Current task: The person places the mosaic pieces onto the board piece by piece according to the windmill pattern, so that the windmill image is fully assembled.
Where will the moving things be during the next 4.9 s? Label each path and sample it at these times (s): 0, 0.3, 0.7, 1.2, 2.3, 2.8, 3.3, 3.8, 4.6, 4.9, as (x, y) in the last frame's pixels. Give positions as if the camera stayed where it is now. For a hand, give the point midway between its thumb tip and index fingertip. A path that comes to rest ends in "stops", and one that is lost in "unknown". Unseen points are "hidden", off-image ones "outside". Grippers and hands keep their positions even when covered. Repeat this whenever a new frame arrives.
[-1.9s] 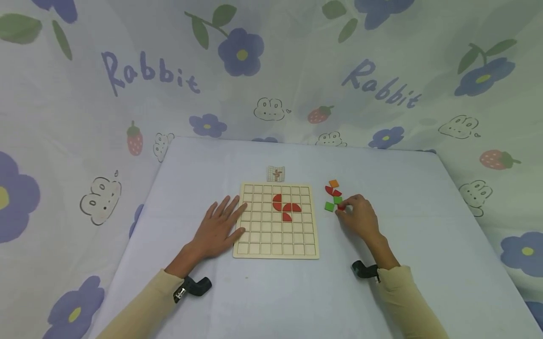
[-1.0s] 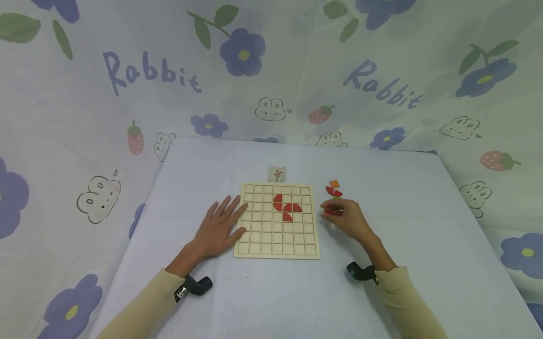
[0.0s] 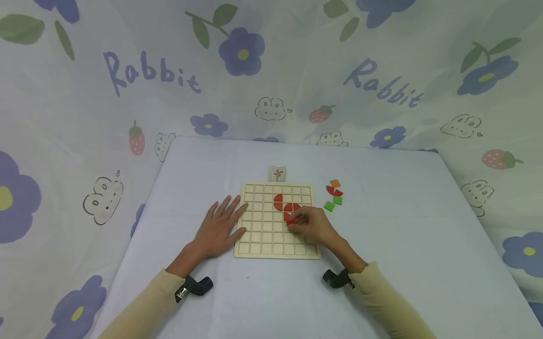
red quarter-circle tile: (330, 189) (330, 189) (330, 189) (330, 189) (330, 189) (329, 190) (332, 194) (322, 196) (279, 213) (277, 217)
right hand: (284, 227) (285, 228) (283, 230) (283, 229) (329, 193) (327, 192) (328, 198) (313, 199) (274, 214) (273, 216)

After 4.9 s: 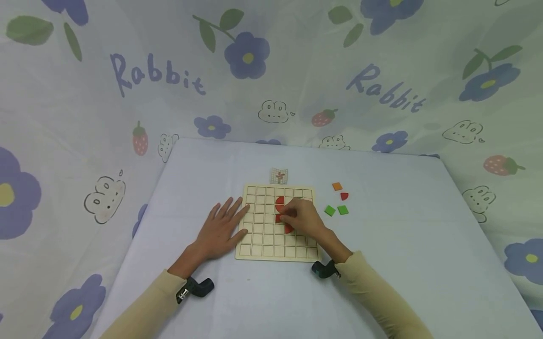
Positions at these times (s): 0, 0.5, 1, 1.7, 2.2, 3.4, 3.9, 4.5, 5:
red quarter-circle tile: (344, 196) (344, 196) (344, 196) (345, 196) (348, 198) (273, 215) stops
right hand: (275, 217) (275, 220) (298, 206) (340, 193) (338, 199) (264, 211) (261, 212) (264, 220) (286, 215)

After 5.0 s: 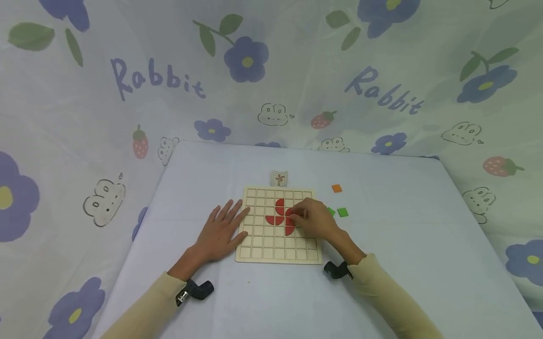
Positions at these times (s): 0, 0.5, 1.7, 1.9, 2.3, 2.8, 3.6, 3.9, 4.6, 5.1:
green square tile: (331, 212) (331, 212) (293, 219) (279, 229) stops
orange square tile: (337, 188) (337, 188) (337, 188) (337, 188) (337, 188) (337, 188) (337, 188) (335, 188) (327, 192) (295, 220)
right hand: (286, 217) (328, 210) (287, 224) (273, 234) (272, 237) (274, 235) (337, 191) (333, 191) (325, 196) (292, 225)

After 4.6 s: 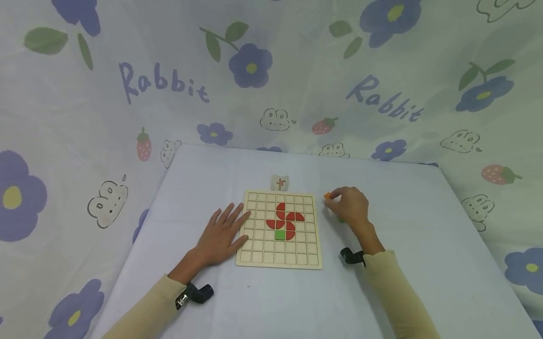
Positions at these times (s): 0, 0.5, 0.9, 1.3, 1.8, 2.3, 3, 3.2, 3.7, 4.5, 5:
orange square tile: (327, 197) (296, 224) (284, 242) (279, 249) stops
green square tile: (344, 217) (344, 217) (344, 217) (344, 217) (344, 217) (344, 217) (343, 219) (343, 219) (341, 218) (298, 239) (276, 259)
right hand: (326, 200) (293, 229) (281, 244) (274, 252) (276, 251) (279, 251) (328, 220) (335, 221) (339, 220) (293, 244) (273, 266)

